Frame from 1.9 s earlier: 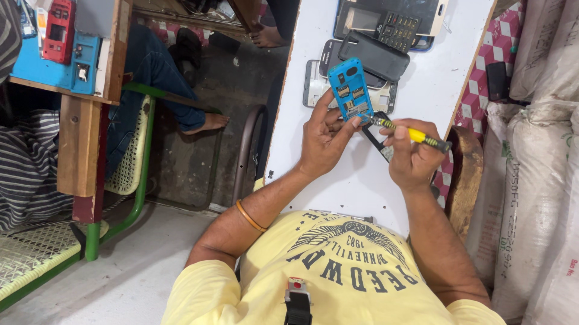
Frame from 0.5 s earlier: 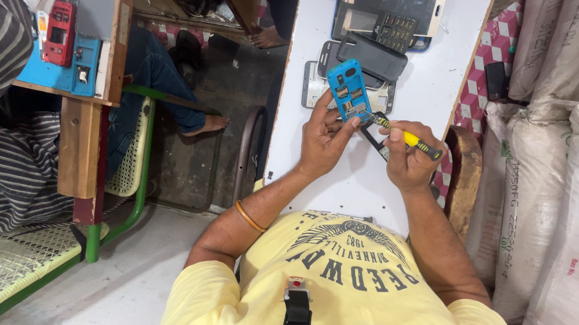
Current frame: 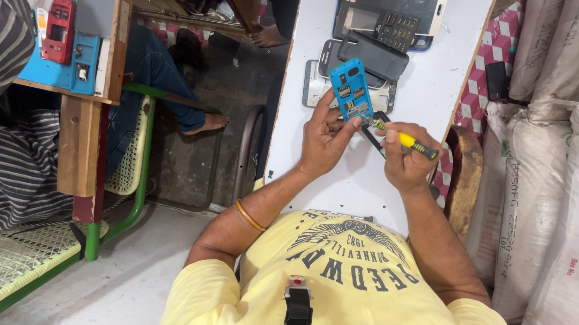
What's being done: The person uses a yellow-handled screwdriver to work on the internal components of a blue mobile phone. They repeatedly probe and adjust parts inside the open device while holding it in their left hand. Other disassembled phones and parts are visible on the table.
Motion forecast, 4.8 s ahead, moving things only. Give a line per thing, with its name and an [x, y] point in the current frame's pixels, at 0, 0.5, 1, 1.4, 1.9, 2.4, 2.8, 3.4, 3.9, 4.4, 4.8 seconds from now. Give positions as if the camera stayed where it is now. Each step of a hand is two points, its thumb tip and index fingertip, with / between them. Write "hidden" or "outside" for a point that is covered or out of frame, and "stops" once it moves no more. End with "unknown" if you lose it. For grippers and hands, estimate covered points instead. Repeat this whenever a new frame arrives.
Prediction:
blue mobile phone: [351, 92] [354, 99] [353, 99] [353, 98] [356, 99] [363, 103] [364, 104] [365, 104] [368, 105] [365, 104] [354, 99]
yellow-handled screwdriver: [404, 138] [405, 140] [399, 144] [401, 142] [403, 139] [390, 144] [396, 142] [399, 140] [400, 141] [406, 139] [405, 141]
left hand: [355, 121]/[338, 84] [350, 118]/[342, 84] [348, 117]/[342, 86] [349, 117]/[342, 86] [351, 118]/[344, 88] [357, 121]/[350, 90] [357, 122]/[351, 90] [357, 122]/[351, 90] [359, 124]/[353, 92] [355, 122]/[349, 91] [351, 118]/[341, 85]
right hand: [394, 130]/[395, 126] [395, 133]/[397, 124] [387, 136]/[386, 129] [390, 133]/[389, 126] [390, 131]/[390, 123] [380, 136]/[382, 129] [384, 135]/[385, 128] [388, 133]/[387, 126] [389, 132]/[389, 124] [395, 132]/[395, 123] [394, 132]/[394, 124]

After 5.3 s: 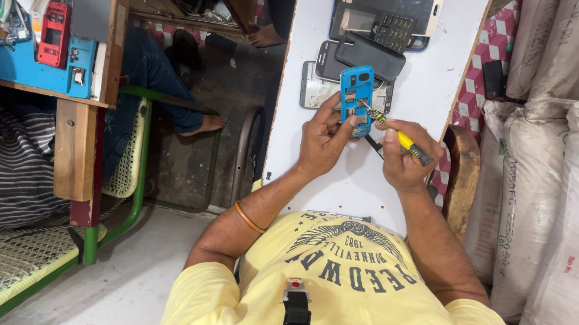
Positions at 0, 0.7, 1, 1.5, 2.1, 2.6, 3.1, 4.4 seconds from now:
blue mobile phone: [356, 100] [347, 109] [331, 108] [333, 103] [351, 110] [348, 115] [346, 118] [333, 106]
yellow-handled screwdriver: [402, 137] [396, 133] [377, 140] [394, 144] [396, 148] [394, 147] [400, 144] [398, 142]
left hand: [352, 120]/[343, 88] [333, 111]/[346, 93] [301, 97]/[350, 102] [312, 93]/[359, 90] [336, 101]/[375, 100] [342, 107]/[373, 107] [339, 109]/[371, 110] [308, 93]/[354, 100]
right hand: [389, 129]/[388, 122] [377, 129]/[381, 122] [357, 139]/[363, 133] [390, 150]/[384, 130] [393, 142]/[386, 129] [392, 141]/[383, 131] [400, 140]/[387, 133] [398, 133]/[385, 134]

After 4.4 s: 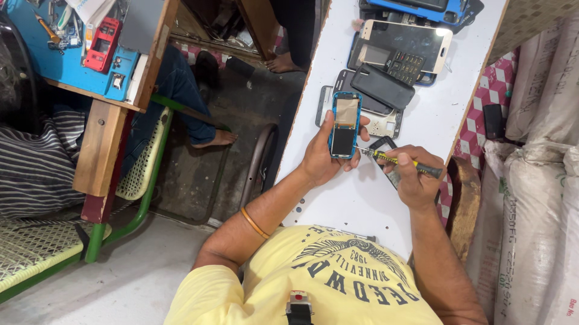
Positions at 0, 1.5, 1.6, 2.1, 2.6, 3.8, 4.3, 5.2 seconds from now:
blue mobile phone: [345, 125] [353, 130] [358, 133] [354, 125] [351, 126] stops
yellow-handled screwdriver: [404, 162] [402, 161] [406, 158] [417, 155] [413, 158] [408, 157] [404, 157] [396, 161]
left hand: [324, 111]/[364, 121] [334, 112]/[375, 132] [339, 116]/[379, 136] [333, 110]/[377, 125] [330, 111]/[374, 123] [328, 113]/[365, 120] [326, 110]/[367, 126] [330, 112]/[364, 128]
right hand: [405, 154]/[392, 155] [403, 160]/[391, 154] [407, 160]/[395, 151] [418, 154]/[406, 143] [413, 152]/[401, 153] [408, 150]/[395, 152] [402, 155]/[390, 152] [393, 158]/[383, 155]

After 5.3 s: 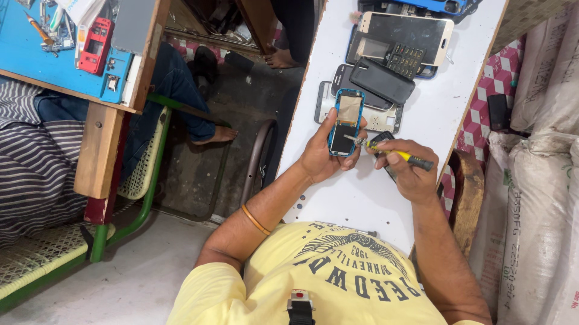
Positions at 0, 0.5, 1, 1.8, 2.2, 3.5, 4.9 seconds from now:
blue mobile phone: [346, 123] [345, 122] [344, 122] [349, 125] [354, 131] [371, 147] [369, 144]
yellow-handled screwdriver: [396, 153] [406, 151] [403, 153] [398, 155] [406, 146] [399, 146] [395, 144]
left hand: [327, 108]/[364, 124] [324, 106]/[364, 122] [323, 105]/[364, 123] [328, 109]/[368, 129] [337, 115]/[374, 134] [369, 149]/[378, 144] [366, 146]/[377, 139]
right hand: [393, 153]/[383, 148] [403, 145]/[392, 144] [396, 149]/[386, 148] [391, 155]/[383, 147] [405, 147]/[396, 137] [385, 144]/[384, 138] [381, 145]/[383, 134]

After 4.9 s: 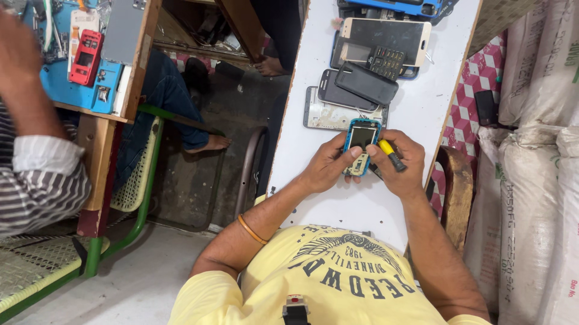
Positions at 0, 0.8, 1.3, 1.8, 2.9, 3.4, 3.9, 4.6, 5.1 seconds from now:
blue mobile phone: [360, 147] [362, 150] [361, 153] [361, 149] [363, 153] [368, 160] [372, 161] [415, 138] [410, 140]
yellow-handled screwdriver: [385, 146] [380, 153] [380, 155] [385, 148] [417, 141] [403, 152] [395, 161] [437, 147] [432, 151]
black phone back cover: [366, 84] [366, 84] [366, 84] [366, 84] [366, 84] [366, 84] [366, 84] [366, 84] [370, 98]
left hand: [357, 149]/[367, 142] [359, 154]/[370, 144] [354, 151]/[369, 147] [363, 159]/[368, 141] [364, 157]/[371, 150] [368, 166]/[374, 162] [370, 170]/[374, 169] [360, 127]/[365, 107] [353, 125]/[353, 89]
right hand: [371, 148]/[373, 137] [367, 154]/[367, 145] [367, 156]/[367, 145] [375, 150]/[381, 130] [400, 139]/[409, 128] [394, 152]/[392, 142] [376, 158]/[379, 152] [429, 141]/[425, 134] [423, 143]/[422, 138]

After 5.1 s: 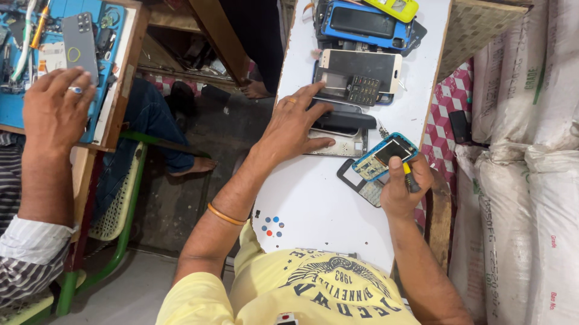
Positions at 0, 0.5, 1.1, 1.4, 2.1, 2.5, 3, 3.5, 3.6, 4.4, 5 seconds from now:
blue mobile phone: [385, 157] [385, 159] [384, 160] [389, 160] [391, 160] [389, 161] [391, 161] [390, 157] [389, 157] [388, 156] [354, 160]
yellow-handled screwdriver: [405, 167] [406, 168] [405, 169] [409, 171] [411, 173] [410, 172] [411, 171] [410, 169] [409, 169] [408, 168] [374, 162]
black phone back cover: [345, 118] [342, 143] [338, 148] [338, 148] [338, 161] [331, 167] [358, 87] [358, 29] [356, 30] hidden hidden
black keypad phone: [350, 87] [350, 87] [347, 94] [345, 115] [339, 152] [337, 157] [346, 75] [359, 16] [356, 20] hidden hidden
silver smartphone chassis: [332, 144] [332, 144] [332, 144] [332, 144] [332, 144] [332, 144] [332, 144] [332, 144] [332, 144] [338, 127] [335, 122]
left hand: [331, 144]/[329, 110] [328, 152]/[329, 109] [333, 95]/[335, 77] [324, 126]/[327, 114] [323, 171]/[329, 153] [322, 177]/[334, 148] [318, 95]/[325, 71] [345, 51]/[347, 20] [333, 87]/[336, 53] [327, 146]/[334, 116] [345, 168]/[349, 150]
right hand: [396, 160]/[395, 155] [396, 161]/[395, 157] [395, 162]/[394, 158] [401, 166]/[400, 158] [403, 166]/[404, 157] [401, 165]/[401, 156] [403, 165]/[401, 156] [403, 164]/[401, 155] [402, 163]/[400, 153] [400, 160]/[399, 151] [364, 159]/[362, 154]

